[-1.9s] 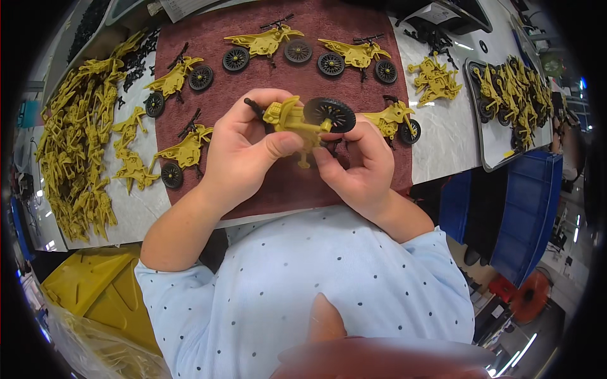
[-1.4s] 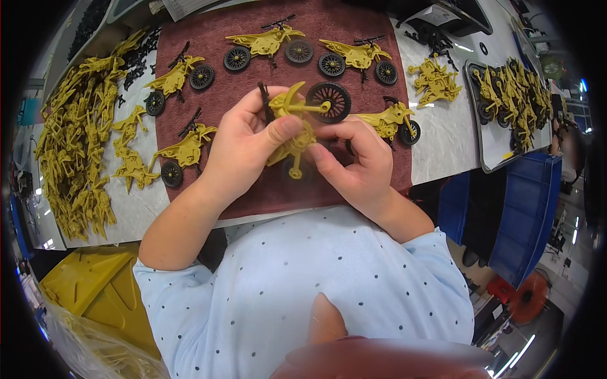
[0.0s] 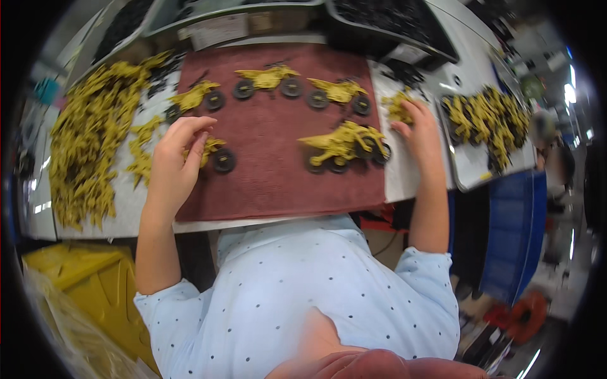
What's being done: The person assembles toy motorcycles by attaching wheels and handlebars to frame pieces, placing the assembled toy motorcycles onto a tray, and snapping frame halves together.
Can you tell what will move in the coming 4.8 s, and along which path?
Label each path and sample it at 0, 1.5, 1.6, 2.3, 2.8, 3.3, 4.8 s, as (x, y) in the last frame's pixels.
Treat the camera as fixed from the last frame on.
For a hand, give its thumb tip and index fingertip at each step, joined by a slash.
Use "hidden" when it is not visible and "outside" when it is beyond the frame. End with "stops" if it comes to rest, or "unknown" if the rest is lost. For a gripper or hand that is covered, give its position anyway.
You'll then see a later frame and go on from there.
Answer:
yellow motorcycle frame half: (399, 110) (188, 188) (178, 200) (171, 182) (208, 225) (188, 144) (188, 147)
left hand: (202, 136)/(211, 123) (200, 190)/(201, 180) (200, 204)/(197, 200) (221, 210)/(198, 165) (232, 257)/(236, 216) (198, 161)/(199, 133) (198, 175)/(197, 147)
right hand: (394, 124)/(404, 103) (240, 138)/(227, 131) (227, 148)/(220, 135) (219, 170)/(213, 160) (244, 218)/(236, 190) (219, 149)/(212, 119) (206, 162)/(220, 125)

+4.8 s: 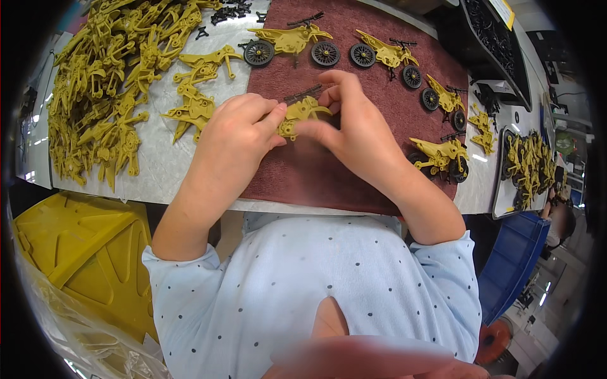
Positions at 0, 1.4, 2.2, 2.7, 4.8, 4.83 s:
yellow toy motorcycle: (299, 115) (347, 151) (344, 158) (341, 156) (350, 195) (349, 197)
yellow motorcycle frame half: (301, 113) (346, 147) (340, 153) (337, 152) hidden hidden
left hand: (275, 140)/(284, 106) (321, 181)/(322, 151) (317, 175)/(335, 155) (312, 191)/(335, 162) (327, 194)/(335, 179) (326, 193)/(334, 180)
right hand: (297, 130)/(321, 87) (356, 186)/(343, 158) (333, 197)/(347, 190) (335, 191)/(345, 189) (354, 189)/(351, 177) (354, 190)/(351, 179)

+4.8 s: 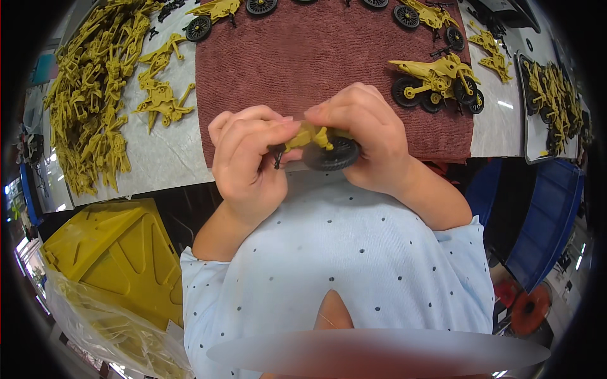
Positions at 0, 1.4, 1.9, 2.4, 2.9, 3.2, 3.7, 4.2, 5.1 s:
yellow toy motorcycle: (438, 73) (438, 73) (438, 73) (436, 71) (434, 81) (434, 85) (567, 140) (557, 135) (554, 138)
yellow toy motorcycle: (311, 140) (357, 122) (447, 90) (440, 94) (420, 99) (421, 101) (572, 152) (559, 144) (555, 146)
left hand: (298, 145)/(293, 125) (343, 134)/(342, 103) (398, 121)/(419, 42) (410, 119)/(421, 67) (393, 118)/(409, 70) (412, 122)/(420, 65) (396, 94)/(415, 60) (395, 88)/(412, 75) (390, 90)/(405, 86)
right hand: (332, 136)/(311, 120) (389, 134)/(398, 99) (465, 93)/(478, 66) (434, 102)/(472, 58) (442, 123)/(437, 59) (444, 126)/(426, 71) (571, 156)/(570, 157) (554, 136)/(553, 142) (546, 132)/(559, 158)

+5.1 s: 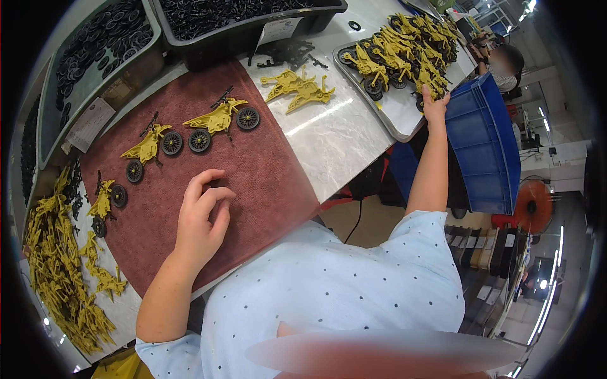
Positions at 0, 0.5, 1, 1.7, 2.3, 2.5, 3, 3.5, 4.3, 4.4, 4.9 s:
yellow toy motorcycle: (218, 118) (218, 118) (218, 118) (225, 111) (227, 178) (230, 177) (231, 181) (226, 187) stops
yellow motorcycle frame half: (311, 93) (311, 93) (311, 93) (311, 93) (305, 93) (292, 79) (289, 97) (310, 88) (293, 95) (282, 110) (224, 185)
left hand: (224, 204)/(229, 196) (224, 204)/(227, 195) (218, 213)/(221, 196) (216, 128)/(212, 108) (221, 197)/(213, 164) (227, 201)/(218, 175) (227, 205)/(220, 190) (217, 205)/(212, 190) (219, 203)/(215, 188) (221, 203)/(215, 186) (208, 209)/(211, 181)
right hand: (421, 85)/(451, 92) (437, 82)/(457, 85) (248, 155)/(231, 148) (294, 117)/(293, 113) (309, 107)/(295, 93) (303, 102)/(293, 94) (306, 102)/(303, 91) (323, 96)/(324, 85) (316, 111)/(321, 99) (309, 124)/(314, 109) (264, 210)/(262, 189)

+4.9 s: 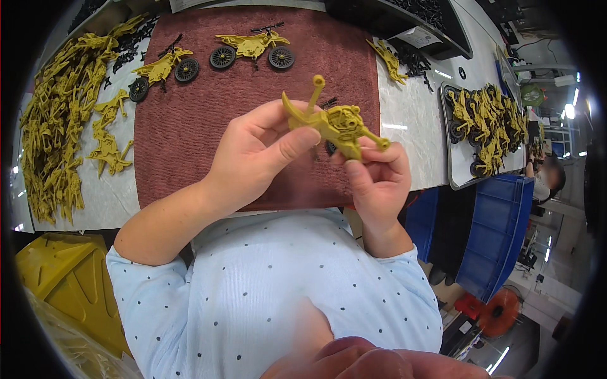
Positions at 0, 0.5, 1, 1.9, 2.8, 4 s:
yellow toy motorcycle: (327, 144) (327, 144) (327, 144) (316, 129) (319, 126) (320, 126)
yellow motorcycle frame half: (337, 125) (321, 141) (330, 124) (318, 125) stops
left hand: (309, 136)/(318, 114) (320, 143)/(321, 120) (307, 143)/(321, 100) (297, 147)/(304, 114) (303, 146)/(308, 122) (305, 146)/(308, 120)
right hand: (352, 171)/(366, 152) (337, 142)/(347, 98) (353, 125)/(360, 86) (325, 130)/(331, 104) (317, 139)/(327, 101) (317, 145)/(321, 98)

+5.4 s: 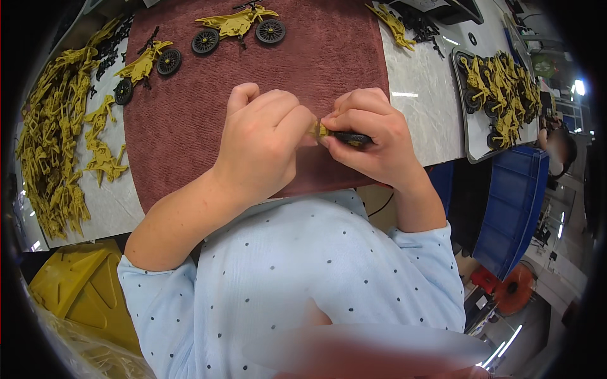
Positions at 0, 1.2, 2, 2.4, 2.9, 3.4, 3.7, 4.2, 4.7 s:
yellow toy motorcycle: (322, 132) (335, 128) (337, 112) (332, 120) (332, 91) stops
yellow motorcycle frame half: (105, 161) (105, 161) (105, 161) (105, 161) (105, 161) (105, 161) (100, 151) (98, 148) (72, 182)
left hand: (302, 132)/(304, 127) (309, 133)/(316, 108) (301, 114)/(298, 82) (305, 128)/(315, 98) (287, 93)/(262, 40) (214, 108)/(208, 78) (112, 139)/(89, 135) (87, 144)/(77, 141) (56, 201)/(58, 146)
right hand: (328, 140)/(327, 126) (325, 138)/(336, 113) (358, 127)/(371, 80) (331, 137)/(347, 106) (451, 194)/(488, 158) (474, 360)/(476, 343) (474, 357)/(484, 338) (451, 371)/(466, 354) outside/(471, 373)

